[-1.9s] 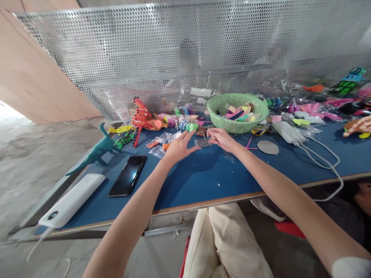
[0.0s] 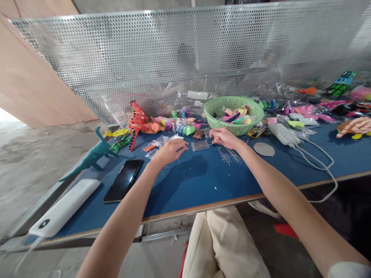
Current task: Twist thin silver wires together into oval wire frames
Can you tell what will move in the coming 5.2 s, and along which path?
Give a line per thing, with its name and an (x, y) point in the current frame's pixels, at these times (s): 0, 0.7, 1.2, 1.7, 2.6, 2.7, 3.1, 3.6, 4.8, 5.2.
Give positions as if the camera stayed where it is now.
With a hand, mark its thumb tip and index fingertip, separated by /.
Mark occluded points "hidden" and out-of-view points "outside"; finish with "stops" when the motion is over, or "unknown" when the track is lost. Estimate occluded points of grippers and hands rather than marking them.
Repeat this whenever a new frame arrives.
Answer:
thin silver wire: (204, 136) (202, 137) (200, 138) (194, 140) (195, 141) (195, 141) (194, 140) (194, 139) (188, 136) (190, 137)
left hand: (187, 149)/(188, 150) (189, 149)/(191, 140) (189, 147)/(190, 140) (188, 139)/(190, 139) (186, 137)/(188, 136) (187, 137)/(189, 138) (189, 139)/(191, 141) (190, 138)/(192, 140) (193, 140)/(189, 142) (194, 142)/(190, 142)
right hand: (210, 131)/(212, 137) (208, 131)/(210, 137) (206, 132)/(208, 139) (211, 121)/(203, 124) (198, 138)/(195, 140) (198, 138)/(196, 141) (197, 138)/(196, 143) (198, 137)/(196, 142) (197, 141)/(193, 139) (197, 138)/(197, 140)

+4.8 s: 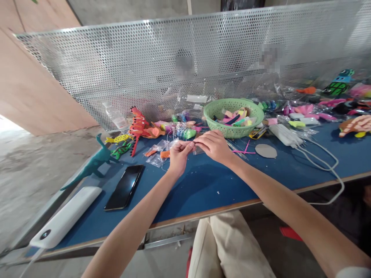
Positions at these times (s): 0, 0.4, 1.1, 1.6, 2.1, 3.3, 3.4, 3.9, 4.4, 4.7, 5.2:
thin silver wire: (189, 140) (190, 141) (191, 141) (187, 139) (186, 135) (182, 143) (183, 143) (183, 144) (186, 144) (188, 145) (191, 146)
left hand: (194, 144)/(190, 146) (195, 146)/(191, 146) (194, 145)/(191, 145) (194, 146)/(191, 146) (186, 142)/(183, 135) (179, 140)/(181, 145) (180, 141)/(180, 147) (179, 141)/(180, 143) (192, 157)/(193, 139) (193, 155)/(193, 143) (191, 153)/(191, 144)
right hand: (198, 145)/(194, 143) (198, 142)/(198, 143) (199, 142)/(199, 144) (199, 143)/(199, 145) (207, 135)/(204, 133) (206, 141)/(204, 143) (206, 140)/(203, 142) (208, 138)/(205, 140) (205, 143)/(203, 147) (204, 144)/(202, 147) (204, 143)/(202, 144)

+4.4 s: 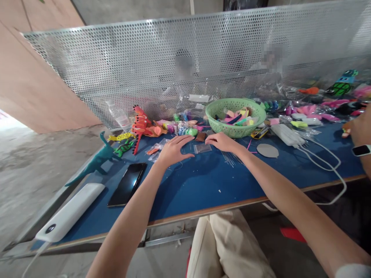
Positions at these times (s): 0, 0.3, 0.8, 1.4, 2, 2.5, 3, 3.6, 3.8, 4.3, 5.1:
thin silver wire: (189, 143) (190, 143) (193, 144) (193, 144) (195, 142) stops
left hand: (195, 155)/(195, 138) (195, 153)/(195, 141) (193, 152)/(193, 143) (195, 150)/(192, 142) (194, 147)/(194, 140) (195, 144)/(193, 142) (197, 142)/(198, 147) (197, 146)/(196, 148) (196, 144)/(195, 147) (197, 142)/(196, 147) (198, 147)/(197, 149)
right hand: (207, 142)/(205, 145) (206, 143)/(205, 146) (206, 142)/(204, 143) (201, 146)/(198, 145) (202, 143)/(199, 143) (204, 139)/(202, 140) (202, 144)/(198, 144) stops

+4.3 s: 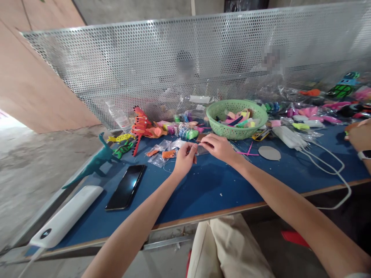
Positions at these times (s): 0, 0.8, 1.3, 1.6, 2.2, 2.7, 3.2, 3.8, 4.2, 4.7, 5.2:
left hand: (198, 144)/(197, 150) (198, 149)/(197, 151) (196, 150)/(196, 150) (195, 150)/(197, 150) (198, 148)/(196, 149) (196, 148)/(194, 147) (193, 148)/(194, 147) (195, 147)/(196, 152) (197, 148)/(196, 153) (190, 144)/(190, 140) (193, 148)/(196, 145)

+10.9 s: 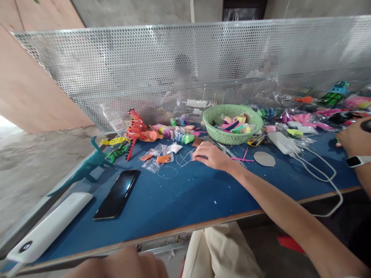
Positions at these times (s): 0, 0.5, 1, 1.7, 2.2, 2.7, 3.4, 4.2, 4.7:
thin silver wire: (185, 158) (185, 158) (186, 157) (191, 159) (191, 159) (190, 155) (192, 152) (193, 152) (195, 150)
right hand: (194, 161)/(194, 161) (194, 161)/(194, 161) (194, 159)/(194, 160) (196, 155)/(193, 157) (194, 159)/(193, 160) (192, 153)/(194, 154) (195, 151)/(194, 151) (196, 151)/(196, 152) (198, 146)/(198, 147)

